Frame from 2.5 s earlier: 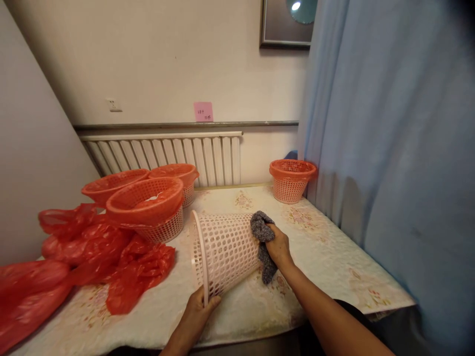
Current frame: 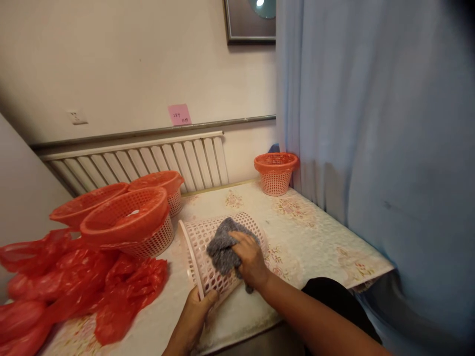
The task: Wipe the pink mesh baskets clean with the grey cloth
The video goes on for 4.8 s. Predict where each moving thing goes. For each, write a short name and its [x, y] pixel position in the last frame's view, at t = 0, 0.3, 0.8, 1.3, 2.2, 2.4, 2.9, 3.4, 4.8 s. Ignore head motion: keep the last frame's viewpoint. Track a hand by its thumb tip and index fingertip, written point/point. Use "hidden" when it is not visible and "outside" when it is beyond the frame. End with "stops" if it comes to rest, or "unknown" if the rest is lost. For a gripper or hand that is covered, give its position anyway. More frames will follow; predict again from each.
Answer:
grey cloth: [227, 246] [254, 230] [212, 265] [250, 232] [218, 257] [248, 231] [224, 249] [249, 231] [251, 231]
left hand: [219, 286]/[222, 275] [224, 300]/[225, 286] [229, 298]/[228, 278] [221, 292]/[225, 276] [217, 281]/[218, 271] [216, 290]/[217, 269] [228, 300]/[231, 277] [222, 296]/[224, 276] [225, 302]/[228, 280]
right hand: [238, 254]/[226, 247] [261, 233]/[253, 218] [224, 282]/[211, 270] [257, 236]/[248, 222] [230, 265]/[217, 256] [255, 234]/[247, 223] [233, 262]/[221, 250] [256, 235]/[247, 223] [257, 235]/[250, 222]

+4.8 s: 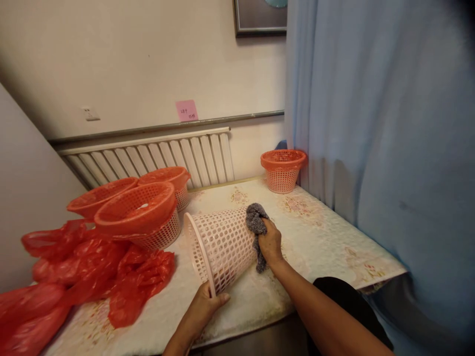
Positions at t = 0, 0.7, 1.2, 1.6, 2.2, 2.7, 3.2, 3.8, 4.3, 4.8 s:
grey cloth: [258, 226] [231, 245] [256, 227] [216, 262] [263, 225] [217, 265] [261, 224] [228, 253] [265, 223] [218, 266]
right hand: [263, 231]/[256, 217] [242, 252]/[231, 240] [261, 230]/[255, 218] [229, 275]/[217, 264] [266, 226]/[261, 216] [229, 274]/[218, 257] [265, 227]/[259, 219] [239, 254]/[230, 240] [268, 226]/[263, 217] [231, 270]/[220, 255]

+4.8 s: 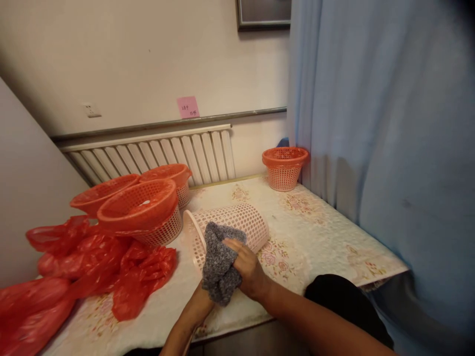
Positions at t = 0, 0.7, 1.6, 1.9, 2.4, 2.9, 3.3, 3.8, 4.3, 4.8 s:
pink mesh basket: [226, 237] [222, 236] [224, 252] [225, 260] [227, 264] [229, 264] [230, 260] [230, 262] [225, 263] [224, 264]
grey cloth: [220, 262] [226, 250] [234, 249] [269, 234] [223, 246] [215, 249] [256, 234] [283, 258] [240, 236] [258, 239]
left hand: [231, 283]/[233, 269] [227, 270]/[233, 265] unknown
right hand: [232, 266]/[221, 251] [235, 259]/[228, 243] [250, 263]/[237, 247] [265, 244]/[265, 234] [226, 268]/[217, 251] [219, 246]/[220, 247] [259, 232]/[253, 228] [277, 254]/[279, 249] [247, 236]/[242, 235] [259, 241]/[256, 233]

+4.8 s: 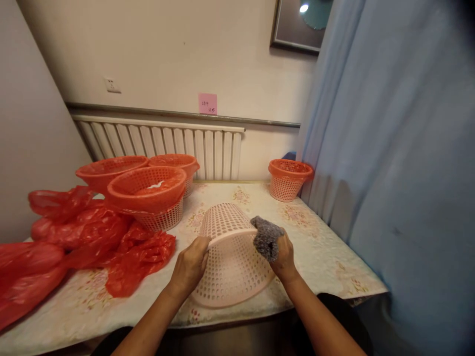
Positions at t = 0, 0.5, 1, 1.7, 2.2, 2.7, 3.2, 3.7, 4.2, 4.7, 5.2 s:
pink mesh basket: [232, 255] [224, 255] [228, 256] [226, 255] [230, 254] [234, 253] [236, 252] [240, 242] [242, 245] stops
grey cloth: [266, 238] [274, 271] [246, 232] [275, 273] [247, 230] [256, 249] [265, 267] [246, 269] [235, 268] [231, 280] [229, 266]
left hand: [207, 249]/[212, 245] [184, 257]/[188, 252] [209, 245]/[214, 240] [188, 255]/[192, 251] [207, 247]/[211, 242] [204, 252]/[208, 244] [211, 267]/[212, 261] [227, 273]/[228, 267] [226, 271]/[225, 267] [225, 269]/[225, 264] [222, 281]/[219, 280]
right hand: [267, 240]/[265, 232] [267, 266]/[269, 262] [253, 234]/[249, 233] [267, 266]/[268, 264] [256, 230]/[252, 229] unknown

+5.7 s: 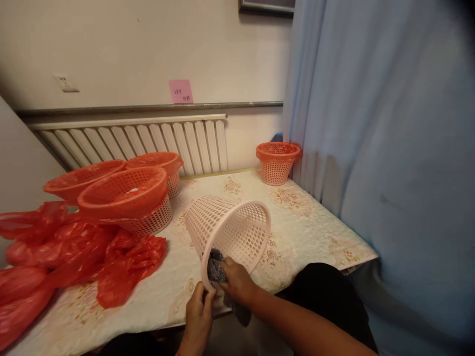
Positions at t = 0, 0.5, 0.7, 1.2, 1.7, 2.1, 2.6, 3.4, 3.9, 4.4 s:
grey cloth: [218, 269] [225, 261] [231, 281] [227, 268] [230, 282] [223, 258] [230, 274] [233, 272] [225, 269] [234, 280]
left hand: [214, 287]/[214, 291] [217, 281]/[218, 286] [224, 291]/[225, 287] [218, 276]/[218, 284] [222, 291]/[223, 290] [212, 266]/[211, 274] [219, 287]/[220, 282] [221, 290]/[222, 289] [217, 281]/[217, 290] [224, 289]/[227, 295]
right hand: [222, 281]/[216, 268] [233, 269]/[224, 257] [227, 267]/[221, 264] [228, 272]/[221, 259] [223, 267]/[220, 267] [230, 265]/[224, 258] [226, 262]/[222, 262] [229, 261]/[225, 260] [225, 275]/[219, 265] [224, 261]/[221, 264]

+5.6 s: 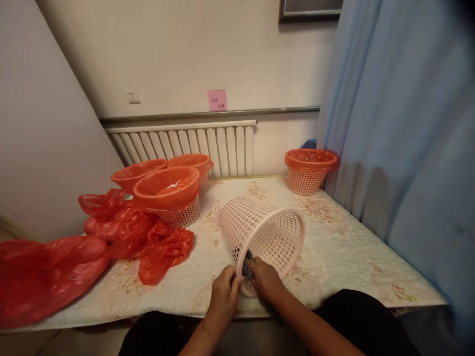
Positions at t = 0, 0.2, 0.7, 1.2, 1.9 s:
grey cloth: [249, 266] [250, 265] [248, 267] [256, 282] [254, 289]
left hand: [241, 275]/[241, 284] [242, 274]/[241, 280] [241, 280]/[240, 288] [246, 288]/[246, 290] [244, 272]/[245, 277]
right hand: [253, 278]/[246, 265] [256, 275]/[248, 260] [249, 277]/[245, 266] [250, 268]/[247, 267] [247, 272]/[243, 271]

